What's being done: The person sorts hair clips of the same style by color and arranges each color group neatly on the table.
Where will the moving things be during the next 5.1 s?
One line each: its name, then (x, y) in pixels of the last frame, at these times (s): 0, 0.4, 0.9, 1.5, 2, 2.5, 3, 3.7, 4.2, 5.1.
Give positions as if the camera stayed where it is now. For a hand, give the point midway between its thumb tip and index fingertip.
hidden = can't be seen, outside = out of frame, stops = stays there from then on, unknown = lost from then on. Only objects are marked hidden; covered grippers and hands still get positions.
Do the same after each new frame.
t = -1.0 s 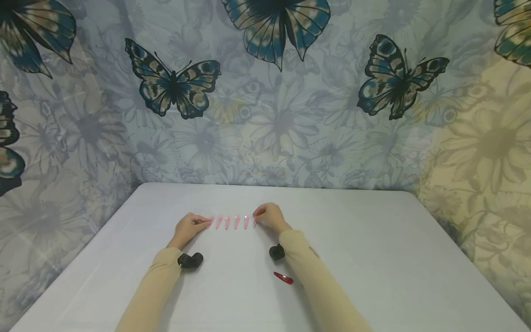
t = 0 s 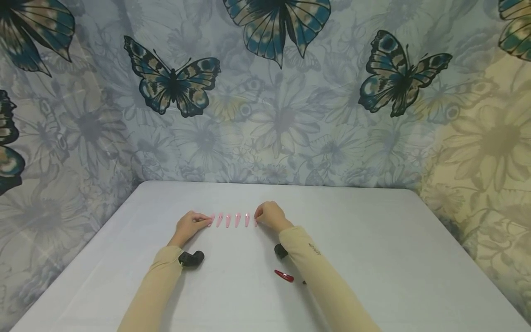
left hand: (217, 222) (217, 221) (216, 218) (215, 213) (255, 220) (302, 269) (306, 278) (302, 284) (299, 282) (297, 281)
right hand: (263, 221) (271, 212) (287, 219) (298, 234) (301, 239) (303, 236) (303, 244) stops

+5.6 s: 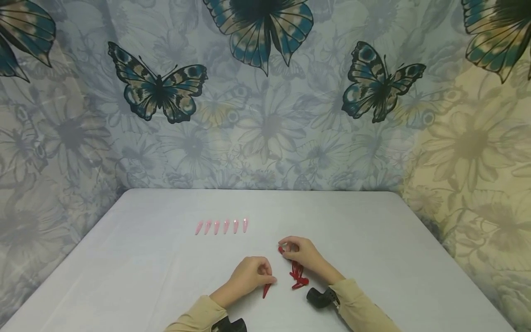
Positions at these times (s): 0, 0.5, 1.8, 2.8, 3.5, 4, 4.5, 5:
red hair clip: (267, 288) (263, 285) (267, 282) (260, 280) (257, 275) (246, 266) (230, 260) (199, 252)
left hand: (280, 279) (281, 279) (279, 287) (274, 283) (267, 275) (253, 266) (237, 259) (209, 253)

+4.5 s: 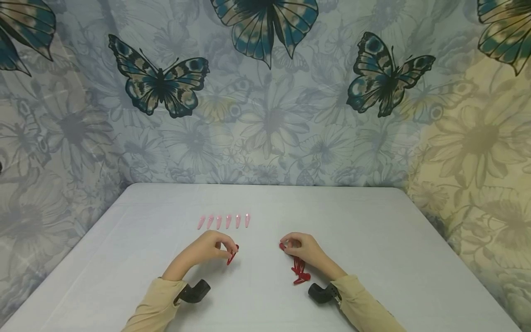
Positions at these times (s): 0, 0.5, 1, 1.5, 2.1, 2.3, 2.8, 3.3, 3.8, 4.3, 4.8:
red hair clip: (232, 255) (202, 247) (195, 245) stops
left hand: (239, 255) (211, 248) (203, 244) stops

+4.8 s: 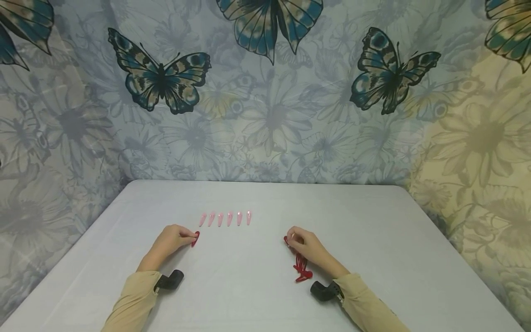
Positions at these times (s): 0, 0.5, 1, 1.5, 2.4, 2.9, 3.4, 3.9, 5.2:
red hair clip: (288, 243) (288, 244) (288, 242) (278, 239) (242, 231) (223, 233) (211, 235) (207, 235) (205, 238)
right hand: (294, 242) (293, 245) (294, 243) (284, 241) (247, 233) (228, 234) (217, 237) (212, 236) (209, 241)

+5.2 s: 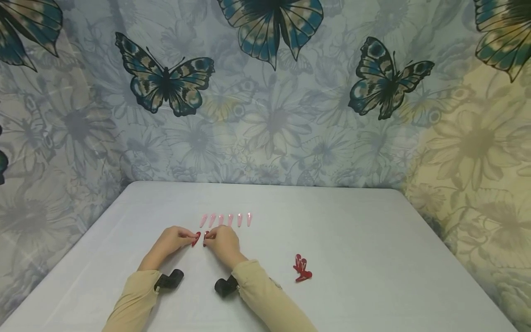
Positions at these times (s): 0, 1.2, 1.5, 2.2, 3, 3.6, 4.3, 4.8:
right hand: (211, 241) (212, 240) (213, 239) (224, 233) (280, 232) (301, 244) (304, 260) (304, 259)

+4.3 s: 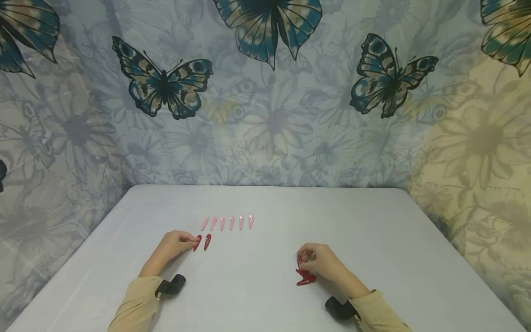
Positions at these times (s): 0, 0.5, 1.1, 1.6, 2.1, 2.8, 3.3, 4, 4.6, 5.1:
red hair clip: (300, 263) (300, 263) (298, 262) (299, 259) (299, 258) (298, 251) (288, 253) (262, 255) (243, 243) (227, 243)
right hand: (306, 263) (306, 262) (303, 260) (305, 255) (307, 256) (304, 251) (294, 250) (268, 251) (249, 242) (232, 240)

